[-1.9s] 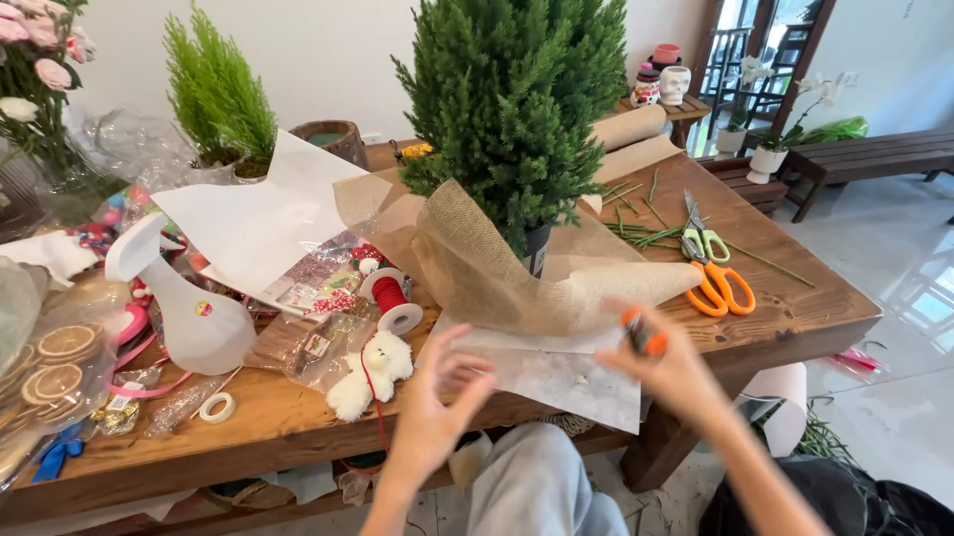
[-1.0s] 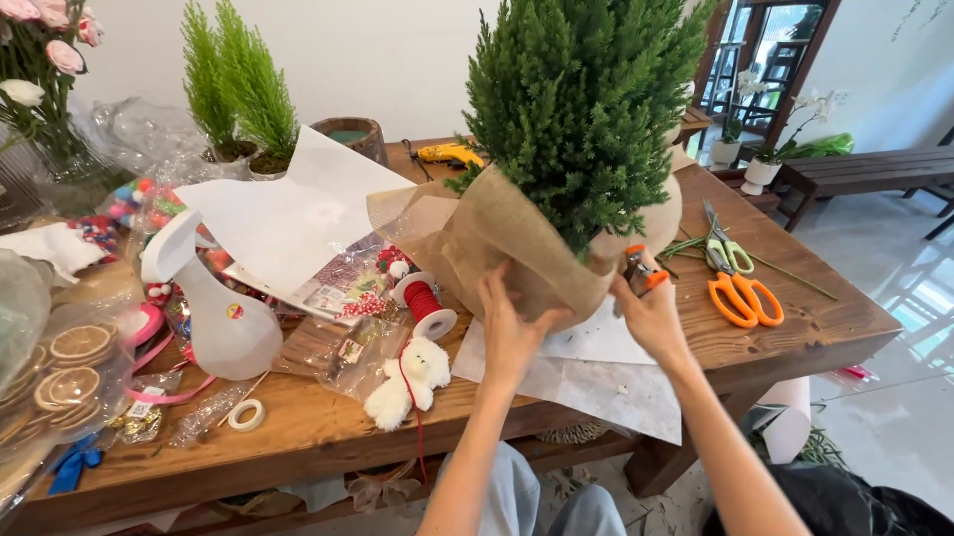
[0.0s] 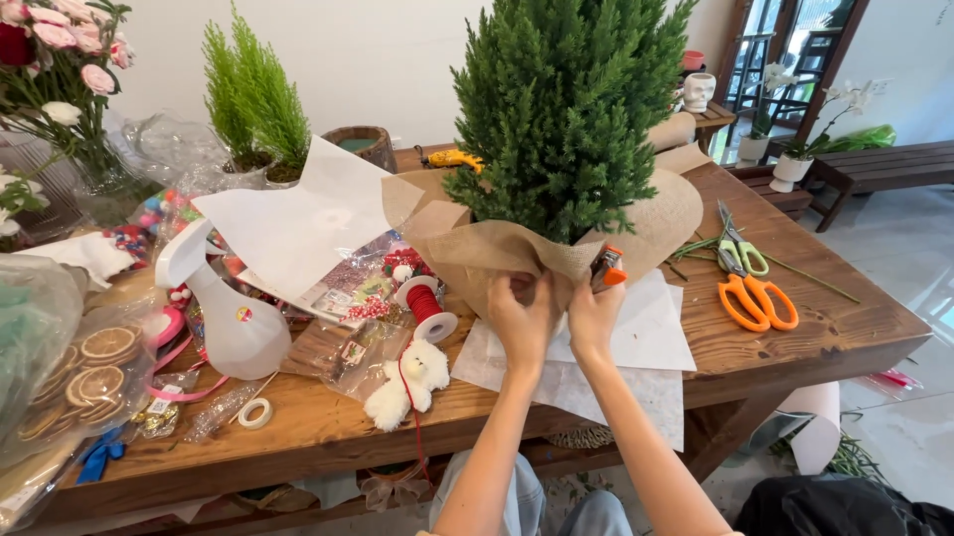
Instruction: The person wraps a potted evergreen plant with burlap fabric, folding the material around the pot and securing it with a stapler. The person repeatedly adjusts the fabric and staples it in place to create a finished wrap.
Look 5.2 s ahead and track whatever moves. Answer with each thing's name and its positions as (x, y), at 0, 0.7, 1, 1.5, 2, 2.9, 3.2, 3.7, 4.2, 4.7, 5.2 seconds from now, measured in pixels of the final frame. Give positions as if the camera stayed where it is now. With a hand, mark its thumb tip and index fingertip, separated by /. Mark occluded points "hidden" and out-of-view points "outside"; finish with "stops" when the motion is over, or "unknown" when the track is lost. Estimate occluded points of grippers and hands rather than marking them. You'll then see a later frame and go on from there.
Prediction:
orange and metal stapler: (608, 268) (620, 261) (607, 258) (603, 277) (562, 334) (537, 304) (539, 300) (540, 302) (536, 317) (527, 318) (539, 315)
left hand: (553, 275)/(528, 269) (560, 283)/(540, 272) (538, 276)/(536, 274) (536, 260)/(511, 256) (534, 265)/(529, 270) (529, 270)/(518, 274) (530, 266)/(521, 274) (533, 268)/(524, 272) (541, 269)/(502, 247) (533, 267)/(504, 257) (523, 269)/(518, 279)
right hand: (591, 274)/(587, 256) (605, 256)/(624, 244) (596, 242)/(611, 237) (575, 268)/(585, 275) (578, 301)/(541, 305) (554, 270)/(525, 280) (554, 262)/(520, 278) (547, 260)/(526, 277) (541, 272)/(521, 287) (537, 258)/(511, 279) (563, 272)/(521, 286)

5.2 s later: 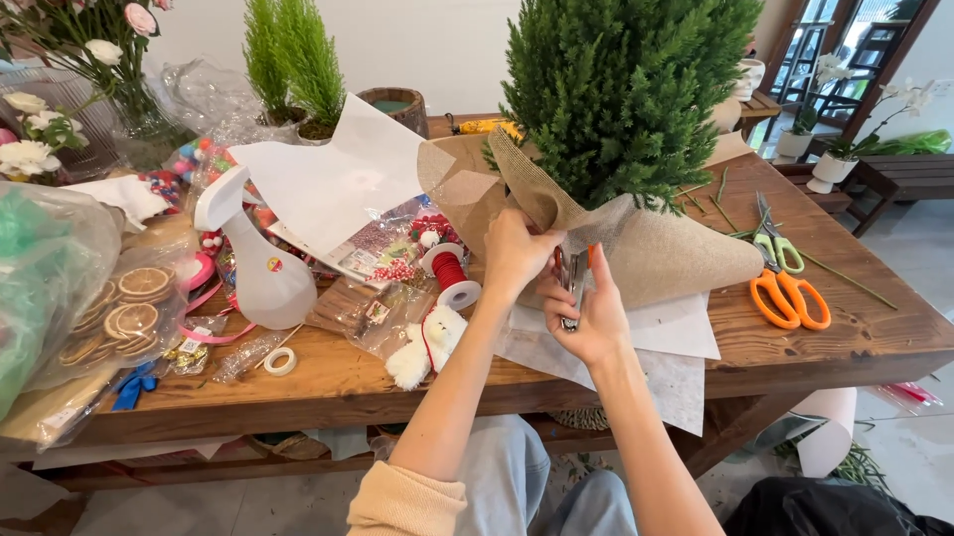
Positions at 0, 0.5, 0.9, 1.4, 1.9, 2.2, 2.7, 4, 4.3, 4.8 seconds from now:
potted evergreen plant: (619, 119) (619, 119) (619, 119) (619, 119) (621, 100) (617, 115) (649, 111) (607, 123) stops
tan burlap fabric: (593, 238) (594, 238) (595, 255) (580, 257) (572, 261) (577, 273) (626, 271) (605, 269) (612, 269) (621, 269)
orange and metal stapler: (574, 287) (577, 310) (670, 332) (693, 332) (715, 333) stops
left hand: (560, 239)/(554, 250) (562, 240)/(556, 235) (563, 251)/(550, 239) (554, 300)/(493, 267) (568, 274)/(489, 232) (568, 275)/(519, 226) (519, 226)/(537, 215) (585, 269)/(538, 248) (567, 262)/(553, 268) (551, 263)/(543, 267)
right hand: (601, 246)/(557, 257) (596, 265)/(553, 283) (639, 338)/(662, 322) (651, 282)/(700, 258) (628, 219)/(621, 223) (634, 225)/(628, 223) (628, 275)/(635, 274) (593, 284)/(613, 267) (608, 293)/(643, 273) (586, 269)/(647, 259)

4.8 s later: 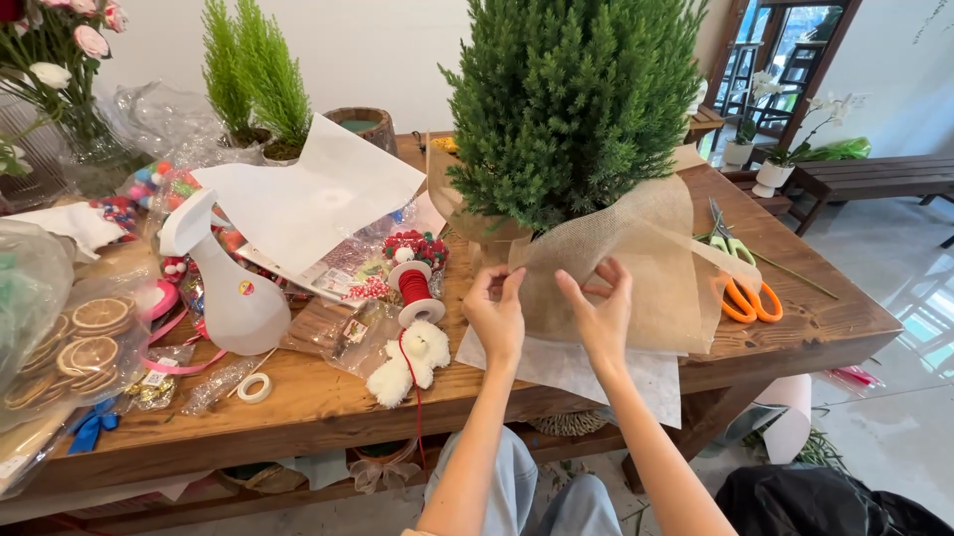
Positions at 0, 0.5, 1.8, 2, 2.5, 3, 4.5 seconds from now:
orange and metal stapler: (678, 327) (678, 327) (678, 327) (678, 327) (678, 327) hidden (520, 322)
left hand: (523, 268)/(516, 273) (537, 265)/(530, 262) (538, 273)/(530, 269) (537, 276)/(531, 273) (530, 273)/(529, 271) (524, 266)/(526, 262) (537, 262)/(509, 247)
right hand: (557, 273)/(612, 261) (553, 273)/(572, 274) (541, 272)/(542, 263) (540, 274)/(543, 268) (543, 276)/(547, 277) (529, 273)/(534, 264) (537, 309)/(490, 311)

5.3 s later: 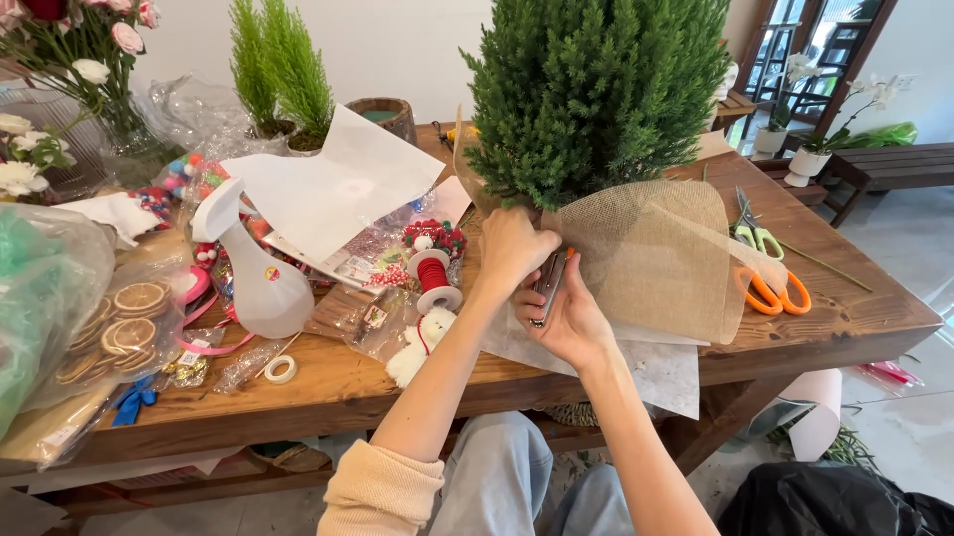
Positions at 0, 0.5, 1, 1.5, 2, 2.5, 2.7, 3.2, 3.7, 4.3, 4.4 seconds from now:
potted evergreen plant: (592, 122) (592, 122) (592, 122) (592, 122) (592, 122) (592, 122) (594, 115) (597, 105) (615, 123) (611, 142) (611, 142)
tan burlap fabric: (614, 256) (618, 254) (618, 252) (619, 255) (612, 263) (609, 266) (598, 278) (578, 289) (578, 300) (579, 316) (584, 324)
orange and metal stapler: (549, 287) (551, 281) (558, 272) (558, 287) (736, 333) (725, 312) stops
left hand: (548, 241)/(540, 236) (548, 242)/(543, 239) (579, 254)/(542, 272) (565, 242)/(546, 258) (566, 310)/(486, 278) (588, 310)/(498, 262) (582, 297)/(492, 247) (534, 276)/(516, 235) (548, 277)/(523, 237) (589, 334)/(497, 236) (583, 317)/(504, 230)
right hand: (579, 253)/(541, 263) (582, 249)/(553, 260) (568, 248)/(539, 265) (577, 249)/(541, 275) (707, 338)/(727, 330) (665, 323)/(671, 301) (633, 306)/(639, 282) (596, 268)/(612, 240) (620, 290)/(651, 266) (606, 369)/(646, 303) (609, 390)/(611, 337)

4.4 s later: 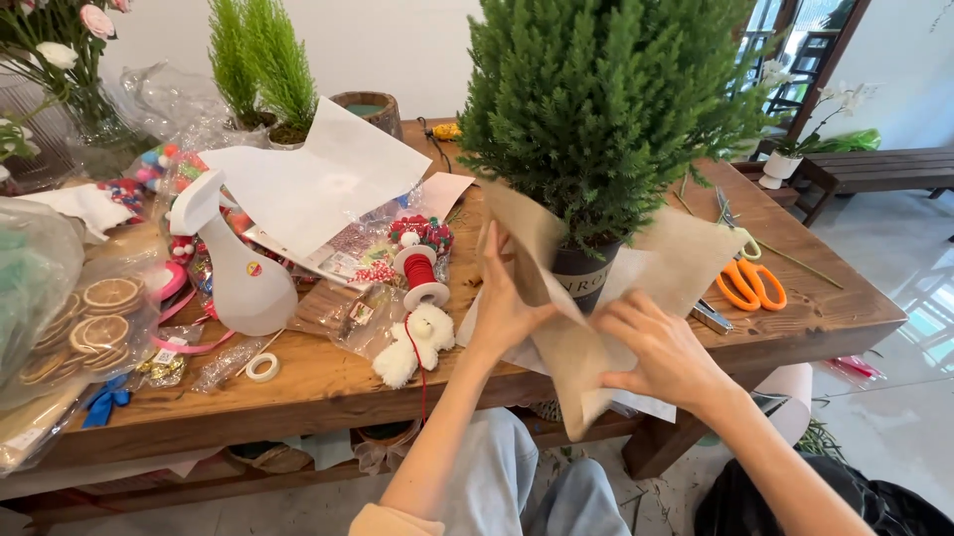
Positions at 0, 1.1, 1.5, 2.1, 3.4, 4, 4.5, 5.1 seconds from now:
tan burlap fabric: (569, 320) (575, 299) (572, 292) (576, 294) (584, 291) (586, 291) (584, 290) (588, 300)
left hand: (568, 312)/(489, 226) (534, 260)/(526, 261) (531, 258)/(527, 259) (524, 261)/(525, 258) (533, 264)/(519, 250) (516, 257)/(513, 247) (526, 253)/(521, 247) (531, 250)/(518, 259)
right hand: (593, 385)/(596, 333) (569, 258)/(553, 249) (584, 304)/(584, 304) (555, 284)/(547, 285) (545, 255)/(532, 234) (547, 257)/(527, 255) (547, 250)/(527, 240) (682, 365)/(699, 377)

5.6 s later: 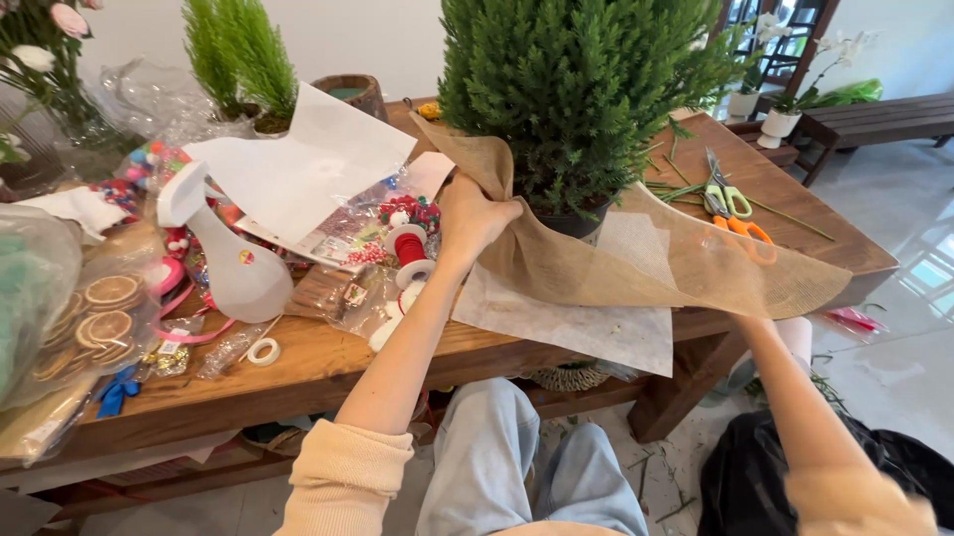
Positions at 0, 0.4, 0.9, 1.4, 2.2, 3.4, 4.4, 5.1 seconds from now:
potted evergreen plant: (574, 116) (574, 116) (574, 116) (574, 116) (574, 116) (574, 116) (557, 58) (554, 89)
tan burlap fabric: (574, 268) (567, 264) (575, 272) (579, 265) (578, 265) (580, 276) (570, 224) (575, 241)
orange and metal stapler: (698, 265) (622, 310) (502, 261) (512, 260) (505, 257) (695, 275) (706, 263) (706, 263)
left hand: (520, 208)/(492, 202) (501, 216)/(486, 203) (507, 210)/(492, 201) (511, 220)/(488, 207) (529, 233)/(496, 229) (562, 291)/(462, 237) (525, 241)/(518, 201) (491, 295)/(473, 240)
right hand: (691, 232)/(707, 230) (617, 340)/(588, 346) (528, 238)/(485, 243) (538, 232)/(497, 242) (530, 216)/(499, 228) (641, 287)/(667, 240) (552, 252)/(595, 216) (598, 262)/(630, 242)

